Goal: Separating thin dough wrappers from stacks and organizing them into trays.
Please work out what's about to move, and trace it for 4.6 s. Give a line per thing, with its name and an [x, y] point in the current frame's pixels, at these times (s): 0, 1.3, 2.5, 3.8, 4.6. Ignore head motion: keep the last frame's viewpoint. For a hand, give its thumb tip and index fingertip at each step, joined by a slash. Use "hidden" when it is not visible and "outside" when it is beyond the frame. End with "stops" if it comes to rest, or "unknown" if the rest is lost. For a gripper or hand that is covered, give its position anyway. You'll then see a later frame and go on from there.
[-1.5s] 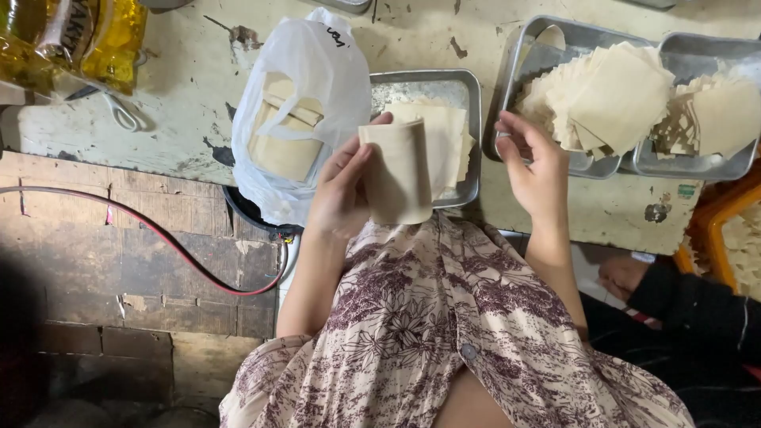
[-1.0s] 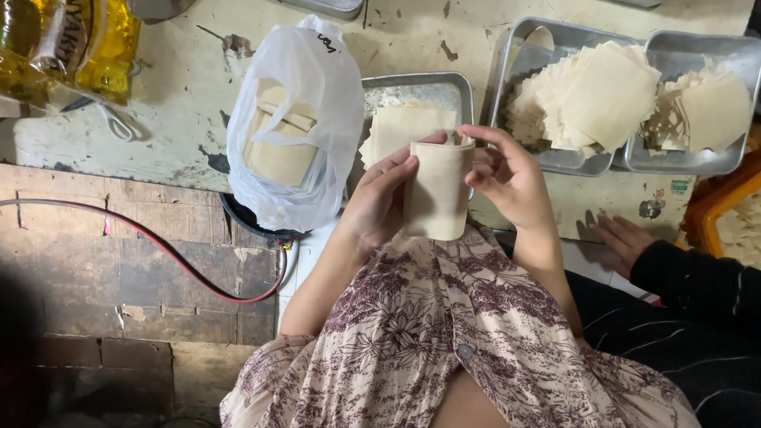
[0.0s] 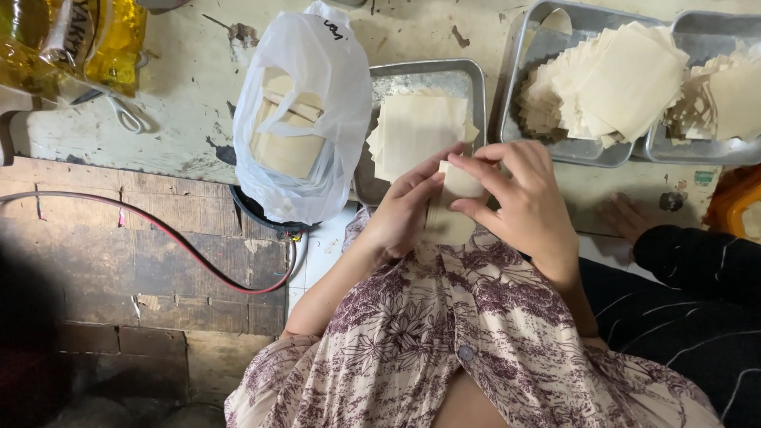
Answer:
thin stack of dough wrappers: [454, 200] [429, 187] [429, 169] [434, 174] [448, 159]
single dough wrapper: hidden [543, 197] [419, 116] stops
left hand: [440, 176]/[461, 144] [404, 164]/[415, 137] [392, 153]/[397, 108] [402, 155]/[412, 116] [423, 143]/[426, 104]
right hand: [450, 201]/[458, 159] [590, 164]/[610, 161] [446, 169]/[452, 134] [467, 148]/[466, 118] [422, 177]/[472, 110]

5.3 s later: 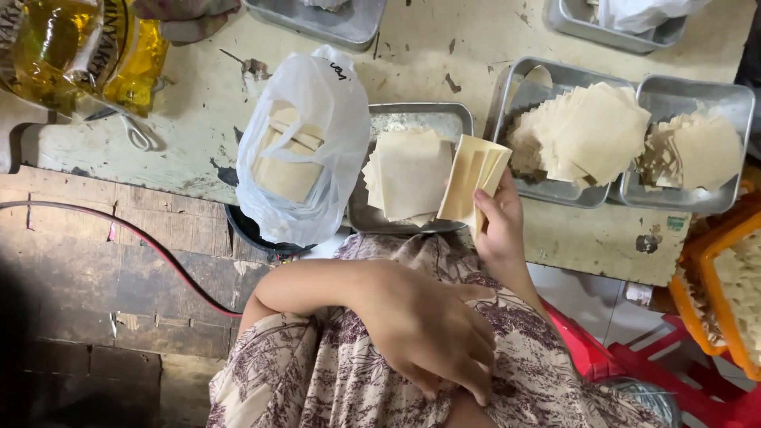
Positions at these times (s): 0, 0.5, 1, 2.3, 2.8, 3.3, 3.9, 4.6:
thin stack of dough wrappers: [473, 181] [466, 179] [469, 175] [390, 157] [359, 150] [436, 175] [420, 171] [420, 171]
single dough wrapper: hidden hidden hidden [463, 168] [425, 169] hidden hidden hidden
left hand: [434, 401]/[482, 399] [550, 373]/[567, 380] [541, 303]/[562, 301] [397, 151]/[378, 87] [366, 146]/[361, 108] [423, 164]/[417, 128] [300, 169]/[298, 161] [325, 170]/[269, 140]
right hand: [477, 191]/[489, 155] [463, 186]/[472, 154] [473, 185]/[492, 151] [494, 168]/[513, 131] [449, 190]/[463, 146] [460, 189]/[461, 160] [484, 173]/[500, 144] [485, 203]/[492, 177]

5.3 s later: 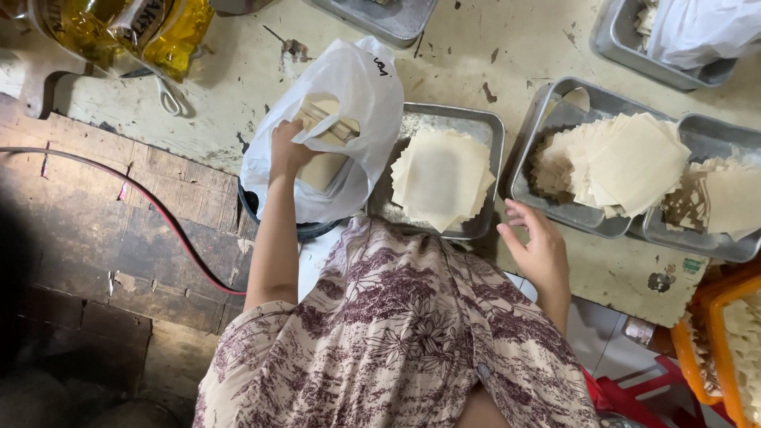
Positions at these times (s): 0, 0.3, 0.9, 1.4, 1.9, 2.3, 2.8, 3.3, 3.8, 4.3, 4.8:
thick stack of dough wrappers: [319, 149] [321, 146] hidden [718, 285] outside outside outside outside outside outside outside
left hand: [326, 154]/[307, 133] [332, 163]/[310, 125] [307, 170]/[241, 132] [531, 239]/[515, 207] [559, 207]/[611, 230] [678, 232]/[694, 262] [624, 242]/[647, 257] [673, 234]/[688, 254] [677, 220]/[700, 237] [660, 222]/[686, 243] [663, 228]/[693, 249]
right hand: [501, 228]/[509, 205] [492, 230]/[500, 207] [479, 235]/[494, 194] [512, 247]/[523, 223] [640, 289]/[643, 256] [632, 275]/[642, 248] [680, 259]/[709, 239] [679, 265]/[712, 240] [667, 299]/[689, 266] [684, 292]/[697, 275] [724, 282]/[723, 279]

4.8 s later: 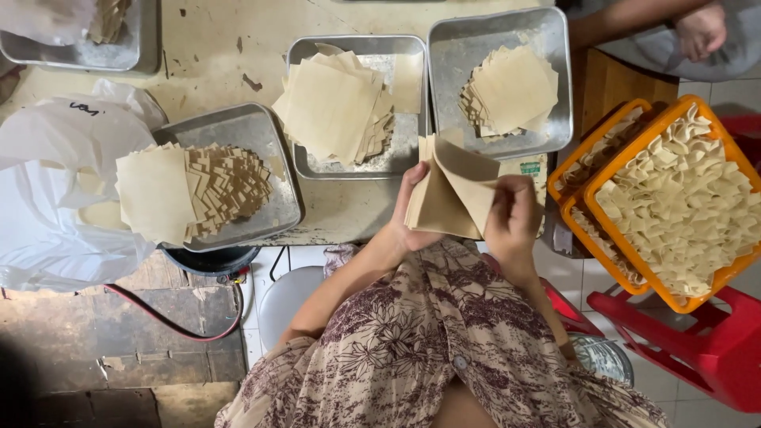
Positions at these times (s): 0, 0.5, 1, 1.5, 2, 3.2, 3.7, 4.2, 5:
thick stack of dough wrappers: [438, 193] [447, 183] [450, 193] [445, 225] [419, 201] [413, 192] [418, 197] [423, 195] [436, 188]
single dough wrapper: [471, 181] [474, 177] [472, 177] [549, 183] [516, 89] [515, 84] hidden hidden hidden
single dough wrapper: hidden hidden hidden hidden hidden [450, 195] [509, 98] [510, 94] [518, 85]
left hand: [426, 160]/[470, 167] [452, 196]/[478, 184] [454, 198]/[476, 192] [414, 242]/[435, 231] [401, 239]/[387, 220] [402, 217]/[427, 188] [388, 248]/[379, 220] [406, 235]/[390, 209] [421, 230]/[411, 202]
right hand: [504, 190]/[495, 189] [494, 192]/[494, 192] [492, 199]/[489, 203] [600, 158]/[588, 153] [553, 85]/[564, 66] [470, 193]/[479, 174] [531, 87]/[544, 85] [531, 101]/[547, 105] [451, 171]/[453, 142]

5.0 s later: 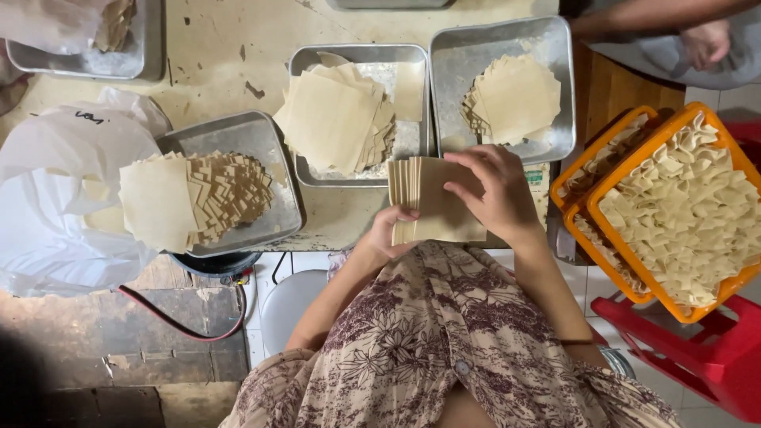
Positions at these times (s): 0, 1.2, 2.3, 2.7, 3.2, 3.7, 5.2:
thick stack of dough wrappers: [434, 200] [422, 193] [447, 205] [444, 226] [437, 227] [418, 222] [432, 196]
single dough wrapper: hidden [448, 179] [466, 208] [475, 223] [530, 172] [509, 101] hidden
left hand: [420, 240]/[410, 212] [433, 214]/[453, 184] [443, 225]/[451, 203] [427, 236]/[436, 216] [404, 241]/[412, 220] [390, 242]/[397, 234] [404, 214]/[416, 203]
right hand: [448, 184]/[450, 156] [447, 206]/[449, 204] [495, 202]/[493, 200] [539, 238]/[514, 163] [537, 187]/[581, 140] [526, 100]/[551, 77] [511, 89]/[536, 66]

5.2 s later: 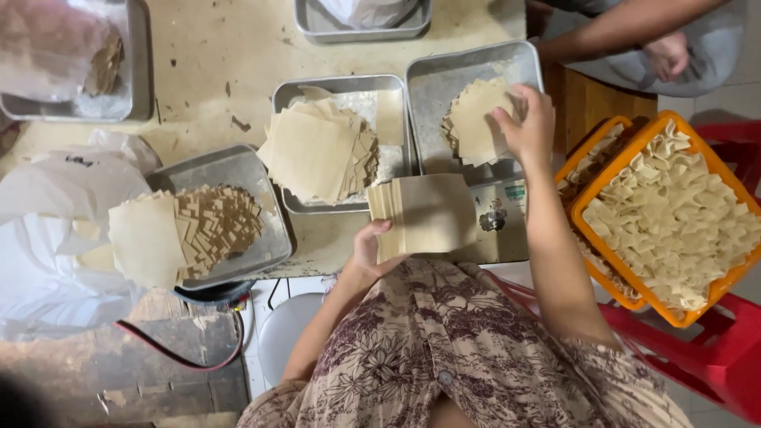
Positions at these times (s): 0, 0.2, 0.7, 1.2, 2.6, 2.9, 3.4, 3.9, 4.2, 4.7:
thick stack of dough wrappers: [422, 215] [427, 211] [415, 216] [428, 224] [417, 202] [404, 214] [403, 217] [419, 218] [428, 221] [420, 223]
single dough wrapper: hidden hidden [437, 235] [431, 254] [426, 226] [439, 214] [496, 124] [485, 124] [485, 124] hidden
left hand: [395, 235]/[407, 223] [401, 225]/[413, 217] [410, 218]/[426, 216] [418, 215]/[436, 219] [422, 253]/[404, 213] [392, 220]/[410, 205] [381, 227]/[400, 206] [390, 218]/[412, 203] [400, 235]/[416, 229] [392, 240]/[405, 231]
right hand: [491, 111]/[513, 88] [440, 204]/[437, 167] [443, 214]/[453, 212] [433, 242]/[438, 242] [433, 223]/[439, 182] [461, 196]/[473, 183] [522, 113]/[532, 109] [455, 212]/[449, 170] [440, 200]/[437, 187] [525, 128]/[535, 125]

